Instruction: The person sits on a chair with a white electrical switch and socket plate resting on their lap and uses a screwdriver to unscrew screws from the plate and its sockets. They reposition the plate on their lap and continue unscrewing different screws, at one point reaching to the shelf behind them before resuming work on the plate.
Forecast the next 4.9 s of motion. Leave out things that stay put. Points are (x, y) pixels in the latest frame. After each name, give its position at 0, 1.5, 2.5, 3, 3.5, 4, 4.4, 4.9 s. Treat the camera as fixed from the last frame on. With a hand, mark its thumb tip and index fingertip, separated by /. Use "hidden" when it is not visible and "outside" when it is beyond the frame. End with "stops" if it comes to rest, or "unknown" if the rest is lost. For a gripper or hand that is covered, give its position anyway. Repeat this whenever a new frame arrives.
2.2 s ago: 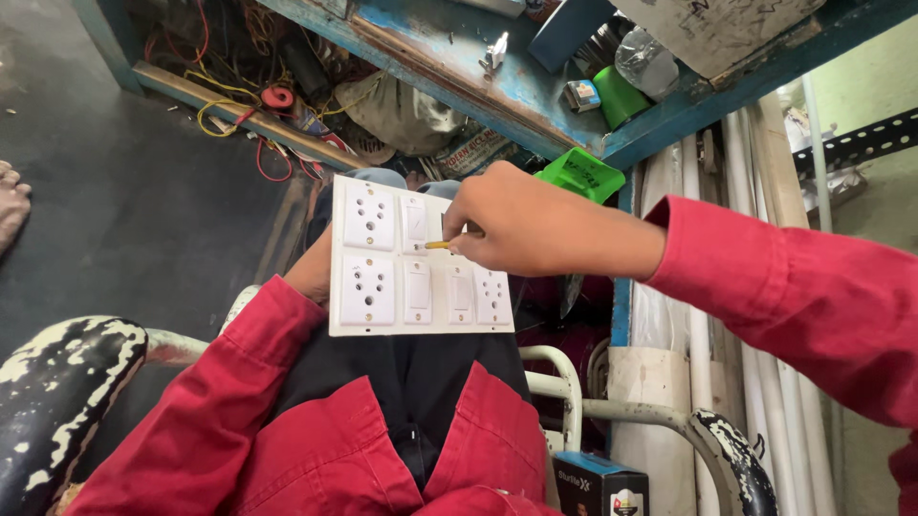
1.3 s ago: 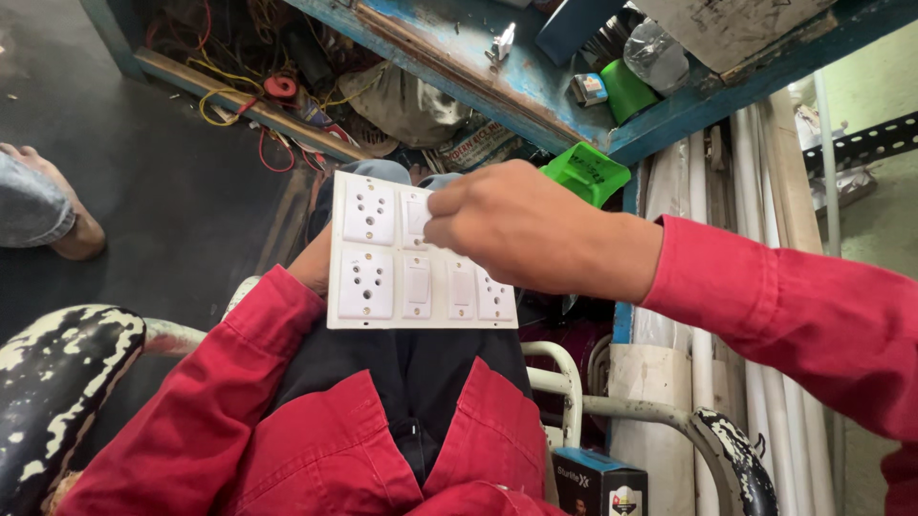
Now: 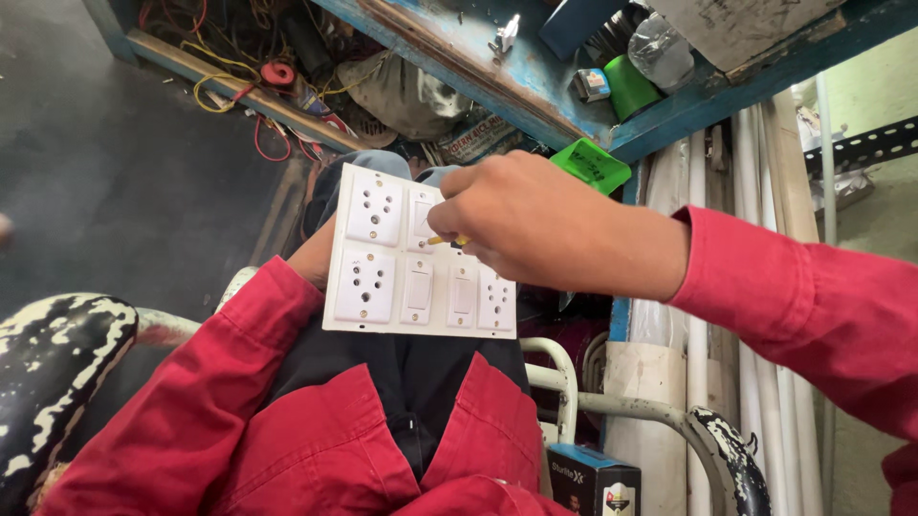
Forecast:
yellow screwdriver: (452, 239) (463, 228) (437, 246) (439, 242) (437, 241) (448, 236) (425, 243) (445, 244)
left hand: (420, 230)/(440, 211) (406, 232)/(424, 200) (396, 221)/(423, 201) (404, 223)/(430, 200) (400, 229)/(426, 203) (410, 242)/(431, 210) (407, 227)/(430, 210) (399, 230)/(422, 205)
right hand: (478, 245)/(460, 234) (461, 239)/(462, 228) (473, 251)/(493, 245) (453, 247)/(501, 249) (447, 247)/(487, 241) (454, 247)/(500, 232) (466, 254)/(463, 242) (452, 258)/(500, 255)

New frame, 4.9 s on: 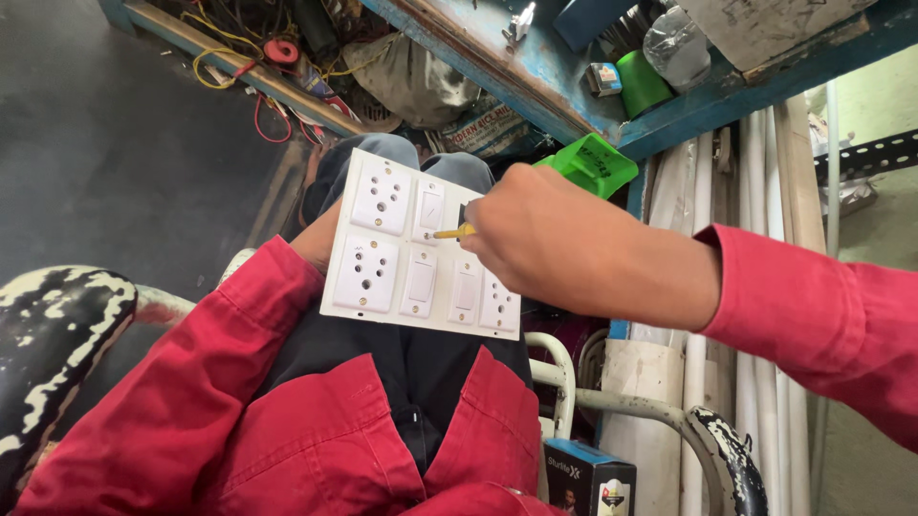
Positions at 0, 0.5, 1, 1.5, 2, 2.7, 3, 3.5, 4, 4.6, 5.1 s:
right hand: (465, 247)/(513, 246) (469, 264)/(474, 231) (484, 240)/(511, 241) (462, 262)/(462, 222) (496, 239)/(504, 231) (480, 236)/(526, 233) (483, 250)/(482, 226) (476, 247)/(490, 229) (474, 232)/(510, 228) (492, 243)/(473, 236) (481, 242)/(473, 219)

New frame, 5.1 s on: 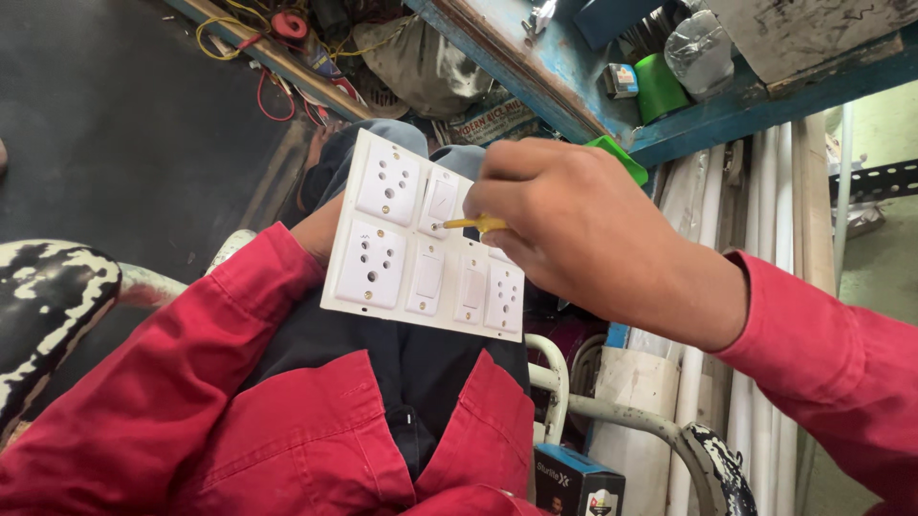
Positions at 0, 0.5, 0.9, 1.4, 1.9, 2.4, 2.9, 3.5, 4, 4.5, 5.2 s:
white switch and socket plate: (430, 239) (430, 242) (429, 244) (427, 243) (424, 251) (421, 269) (418, 306) (449, 298) (499, 332) (469, 314) (465, 320)
yellow screwdriver: (478, 224) (484, 222) (488, 220) (483, 215) (523, 186) (498, 154) (489, 207) (506, 266) (585, 288) (613, 266) (529, 228)
white rocker switch: (440, 201) (439, 205) (438, 205) (434, 206) (428, 207) (409, 219) (417, 258) (449, 295) (514, 312) (476, 275) (487, 276)
left hand: (414, 217)/(439, 192) (425, 231)/(451, 207) (420, 223)/(448, 204) (425, 229)/(451, 207) (414, 218)/(440, 199) (399, 226)/(426, 214) (333, 96)/(331, 116) outside (363, 119)/(369, 121) (426, 259)/(439, 262) (426, 265)/(446, 263)
right hand: (493, 243)/(486, 218) (490, 253)/(485, 199) (489, 254)/(492, 202) (479, 228)/(523, 214) (531, 204)/(543, 199) (441, 214)/(487, 167) (433, 257)/(468, 222) (461, 308)/(497, 268) (528, 307)/(558, 295) (551, 261)/(586, 263) (465, 273)/(525, 262)

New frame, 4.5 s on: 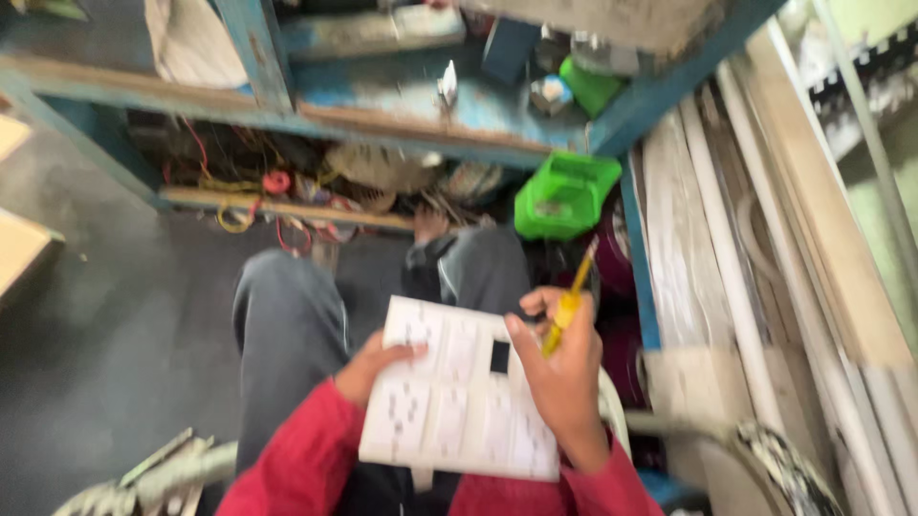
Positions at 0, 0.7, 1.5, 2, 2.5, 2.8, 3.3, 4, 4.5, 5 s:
white switch and socket plate: (465, 390) (463, 397) (471, 401) (469, 396) (482, 375) (476, 351) (481, 346) (484, 336) (480, 340) (480, 345)
yellow screwdriver: (568, 304) (472, 304) (480, 296) (483, 277) (451, 63) (438, 44) (411, 39) (457, 53) (475, 52) (517, 87)
white rocker switch: (459, 351) (452, 375) (462, 368) (467, 345) (440, 128) (417, 84) (410, 69) (421, 69) (437, 67) (485, 101)
right hand: (508, 321)/(543, 311) (432, 365)/(481, 335) (444, 360)/(493, 327) (456, 339)/(497, 300) (426, 111)/(449, 109) (408, 76)/(442, 65) (407, 78)/(424, 55) (428, 74)/(447, 65) (440, 67)/(456, 63) (483, 101)/(500, 91)

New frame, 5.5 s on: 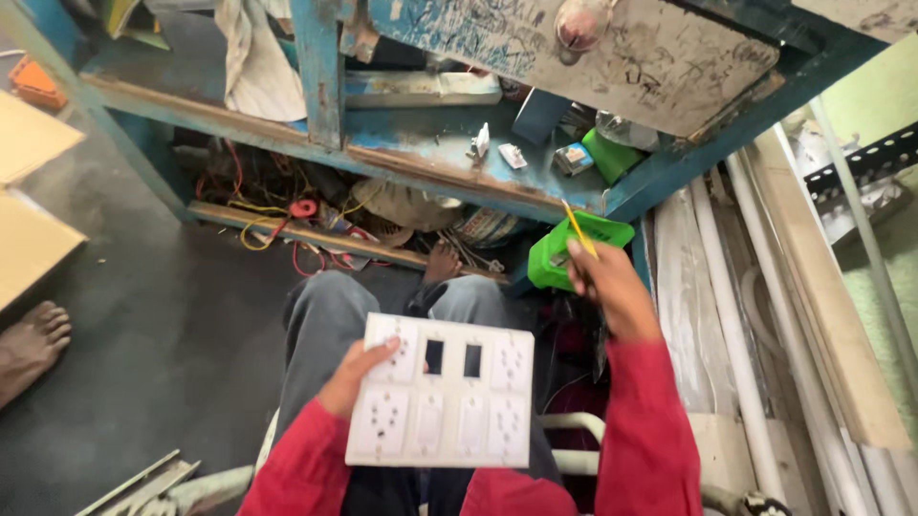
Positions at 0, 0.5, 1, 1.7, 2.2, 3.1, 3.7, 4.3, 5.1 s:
white switch and socket plate: (445, 391) (374, 361) (443, 402) (441, 434) (449, 439) (414, 402) (416, 383) (403, 371) (424, 405)
yellow screwdriver: (582, 236) (567, 307) (548, 391) (454, 444) (436, 395) (505, 454) (503, 410) (483, 380) (512, 447)
left hand: (392, 346)/(413, 350) (311, 324)/(335, 314) (372, 353)/(400, 350) (342, 375)/(400, 371) (354, 374)/(412, 367) (297, 351)/(402, 335) (418, 355)/(452, 358) (441, 332)/(463, 330) (447, 400)/(461, 397)
right hand: (573, 245)/(573, 268) (437, 364)/(432, 345) (520, 400)/(531, 401) (443, 457)/(444, 424) (433, 406)/(440, 389) (510, 468)/(515, 448) (505, 420)/(506, 405) (489, 393)/(494, 381) (518, 461)/(519, 436)

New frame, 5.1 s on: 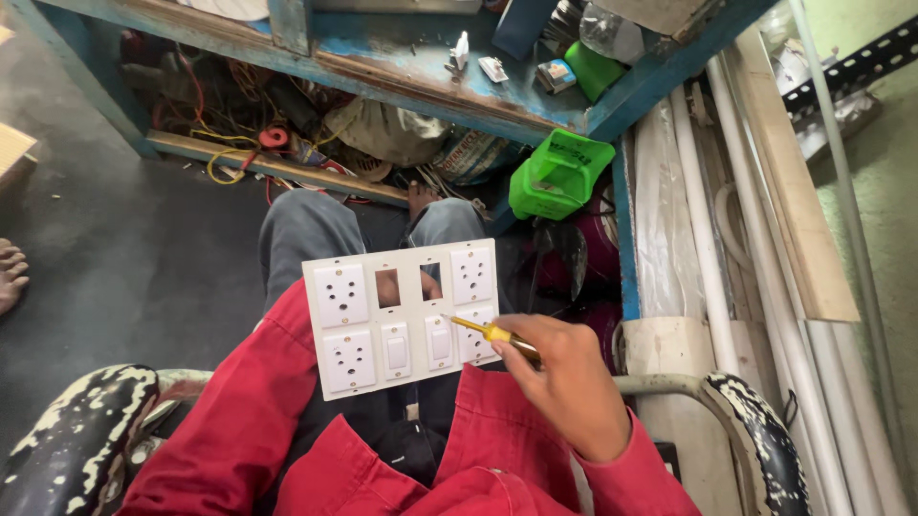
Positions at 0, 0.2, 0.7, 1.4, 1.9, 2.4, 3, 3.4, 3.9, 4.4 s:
white switch and socket plate: (406, 317) (402, 307) (397, 258) stops
yellow screwdriver: (492, 333) (487, 331) (469, 278) (448, 256) (428, 261) (443, 256) (436, 260) stops
left hand: (428, 310)/(443, 309) (420, 303)/(435, 300) (405, 246)/(427, 240) (402, 247)/(425, 246) (415, 248)/(436, 246) (403, 252)/(431, 252) (418, 255)/(436, 251) (413, 255)/(432, 250) (406, 253)/(427, 249) (405, 253)/(428, 251)
right hand: (498, 344)/(499, 323) (494, 341)/(496, 319) (473, 288)/(477, 272) (430, 272)/(467, 253) (444, 259)/(426, 245) (453, 254)/(474, 252) (446, 258)/(468, 246) (450, 265)/(477, 265) (443, 268)/(466, 266) (454, 266)/(457, 258)

